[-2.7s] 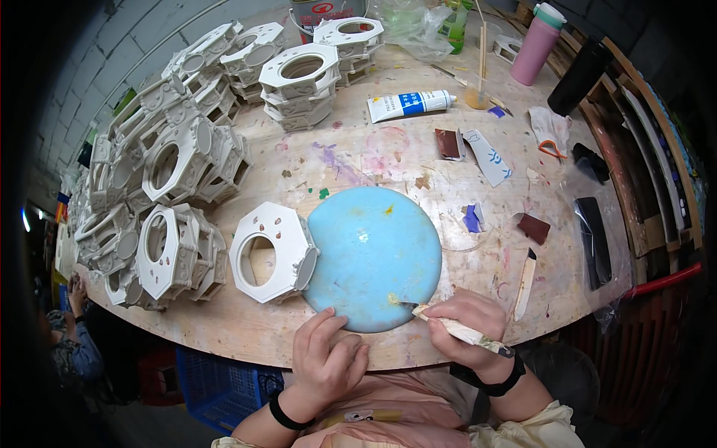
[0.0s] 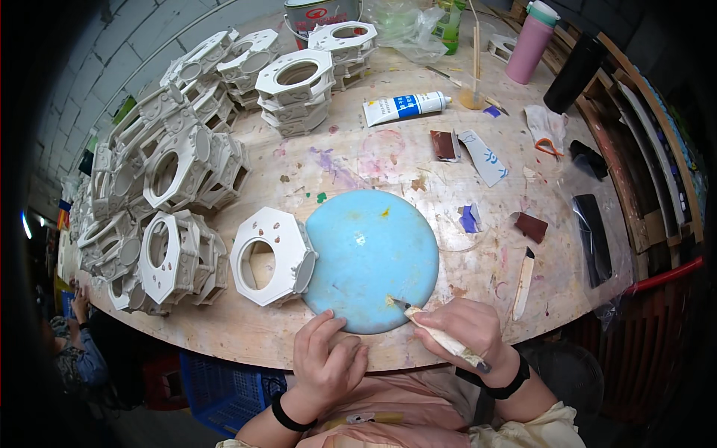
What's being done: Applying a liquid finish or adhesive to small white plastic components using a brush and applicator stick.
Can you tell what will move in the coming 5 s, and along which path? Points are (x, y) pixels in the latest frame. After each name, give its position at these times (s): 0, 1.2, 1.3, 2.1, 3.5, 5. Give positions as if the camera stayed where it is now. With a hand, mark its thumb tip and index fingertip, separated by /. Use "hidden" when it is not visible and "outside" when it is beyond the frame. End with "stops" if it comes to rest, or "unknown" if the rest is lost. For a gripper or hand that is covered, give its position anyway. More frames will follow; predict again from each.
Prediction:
craft knife with tape-wrapped handle: (444, 338) (456, 337) (443, 348) (474, 318) (481, 333) (248, 338)
right hand: (420, 328)/(423, 316) (443, 326)/(437, 312) (433, 337)/(424, 321) (460, 309)/(445, 304) (482, 335)/(477, 305) (306, 96)/(320, 102)

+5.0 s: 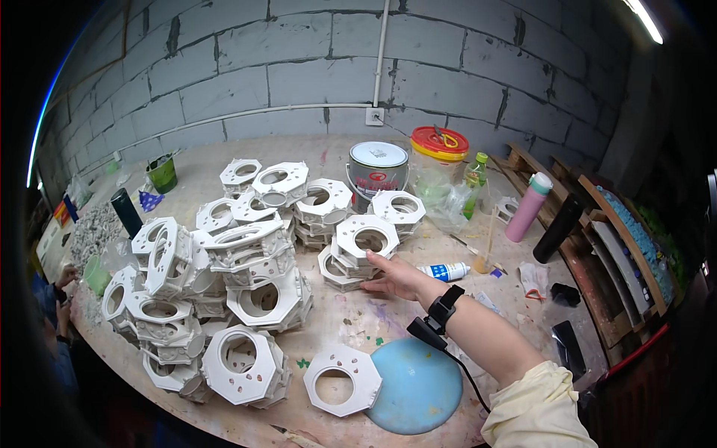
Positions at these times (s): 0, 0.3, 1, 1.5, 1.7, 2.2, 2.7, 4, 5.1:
clear plastic cup with sticks: (483, 260) (483, 260) (483, 260) (483, 260) (483, 260) (483, 260) (485, 261) (513, 246) (515, 247)
white and blue tube: (445, 271) (445, 271) (445, 271) (445, 271) (445, 271) (445, 271) (445, 271) (445, 271) (474, 272)
right hand: (367, 253)/(367, 253) (363, 248)/(363, 250) (360, 245)/(361, 251) (397, 210)/(424, 224) (388, 208)/(418, 221) (458, 233)/(466, 240) (478, 259)/(496, 244) (508, 241)/(525, 231) (488, 288)/(487, 272)

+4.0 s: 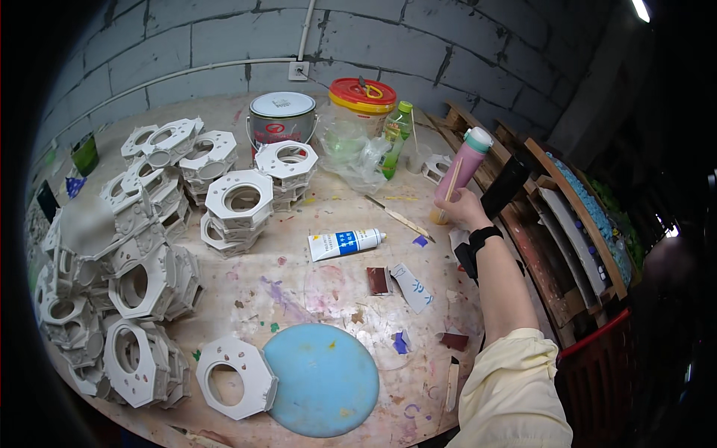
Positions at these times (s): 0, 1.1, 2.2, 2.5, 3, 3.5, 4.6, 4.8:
craft knife with tape-wrapped handle: (202, 439) (216, 443) outside outside outside outside (415, 445) (407, 435)
white octagonal plastic frame: (236, 376) (236, 376) (236, 376) (235, 374) outside outside outside outside
white and blue tube: (345, 242) (395, 238) (413, 239) stops
left hand: outside/(225, 442) (230, 445)/(226, 440) outside (260, 400)/(231, 377) outside outside outside outside
right hand: (438, 204)/(459, 193) (412, 257)/(412, 238) outside outside outside outside outside/(387, 436) (380, 440)/(379, 426)

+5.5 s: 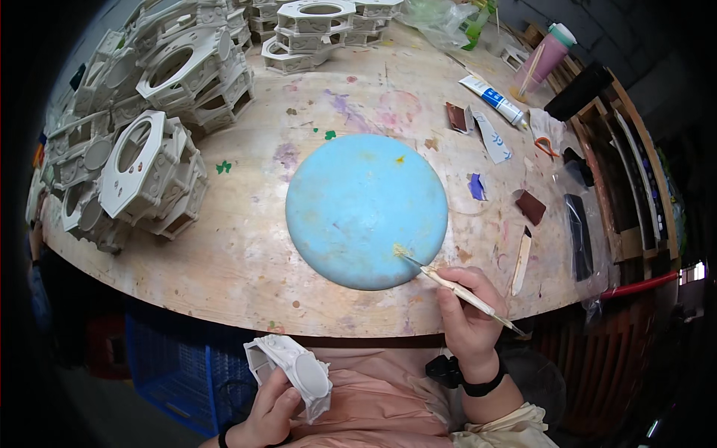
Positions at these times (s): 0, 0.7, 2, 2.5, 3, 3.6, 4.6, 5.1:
craft knife with tape-wrapped handle: (464, 295) (475, 302) (388, 408) stops
left hand: (293, 386)/(304, 357) (297, 389)/(308, 360) (338, 417)/(330, 380) stops
right hand: (436, 287)/(442, 271) (450, 302)/(450, 289) (357, 412)/(348, 400) (354, 410)/(344, 401) (358, 408)/(349, 401) (358, 406)/(351, 399) (356, 416)/(346, 401) (355, 412)/(348, 400)

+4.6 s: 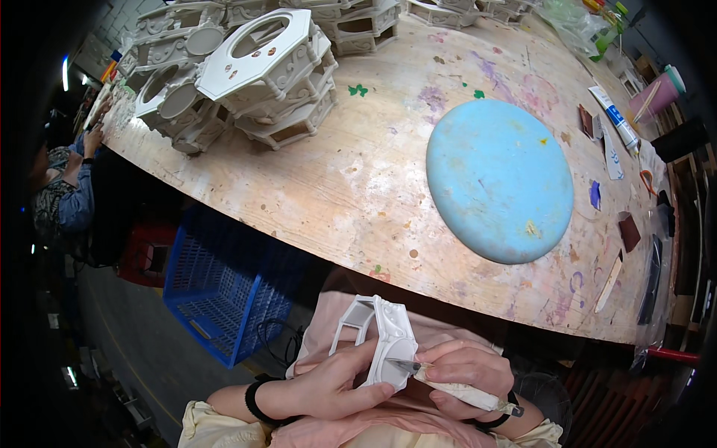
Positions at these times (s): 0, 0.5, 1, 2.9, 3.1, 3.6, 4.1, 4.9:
craft knife with tape-wrapped handle: (462, 391) (460, 390) (460, 391) (511, 356) (507, 348) (500, 344) (498, 349) (493, 358)
white octagonal plastic frame: (375, 340) (376, 341) (377, 340) (349, 274) (350, 266) (352, 264) (353, 266) (371, 269)
left hand: (392, 391)/(403, 350) (393, 388)/(405, 350) (391, 389)/(407, 349) (407, 331)/(378, 263) (405, 329)/(383, 262) (408, 327)/(380, 263) (406, 327)/(382, 269) (419, 339)/(400, 296)
right hand: (419, 393)/(424, 375) (423, 388)/(424, 374) (422, 389)/(425, 374) (474, 348)/(479, 331) (467, 341)/(474, 323) (456, 341)/(465, 321) unknown

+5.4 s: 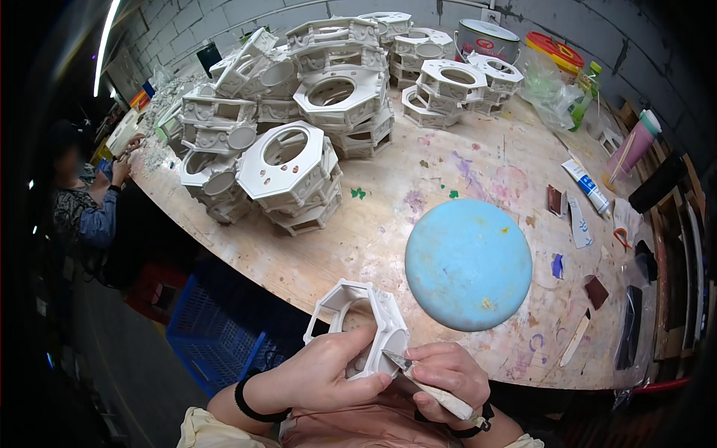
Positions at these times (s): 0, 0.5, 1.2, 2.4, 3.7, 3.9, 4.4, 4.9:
craft knife with tape-wrapped handle: (438, 392) (438, 393) (442, 392) (532, 380) (521, 384) (523, 382) stops
white octagonal plastic frame: (358, 327) (360, 327) (359, 328) (460, 149) (482, 135) (489, 140) (503, 137) (503, 137)
left hand: (388, 381)/(377, 354) (390, 381)/(376, 356) (388, 381)/(380, 354) (480, 206)/(464, 180) (454, 125)/(462, 136) (455, 144)/(456, 150) (394, 246)/(410, 207) (298, 204)/(290, 161)
right hand: (403, 392)/(410, 371) (404, 392)/(411, 371) (411, 396)/(416, 371) (520, 375)/(515, 354) (503, 370)/(511, 359) (505, 371)/(513, 361) (498, 372)/(501, 355) (507, 374)/(507, 354)

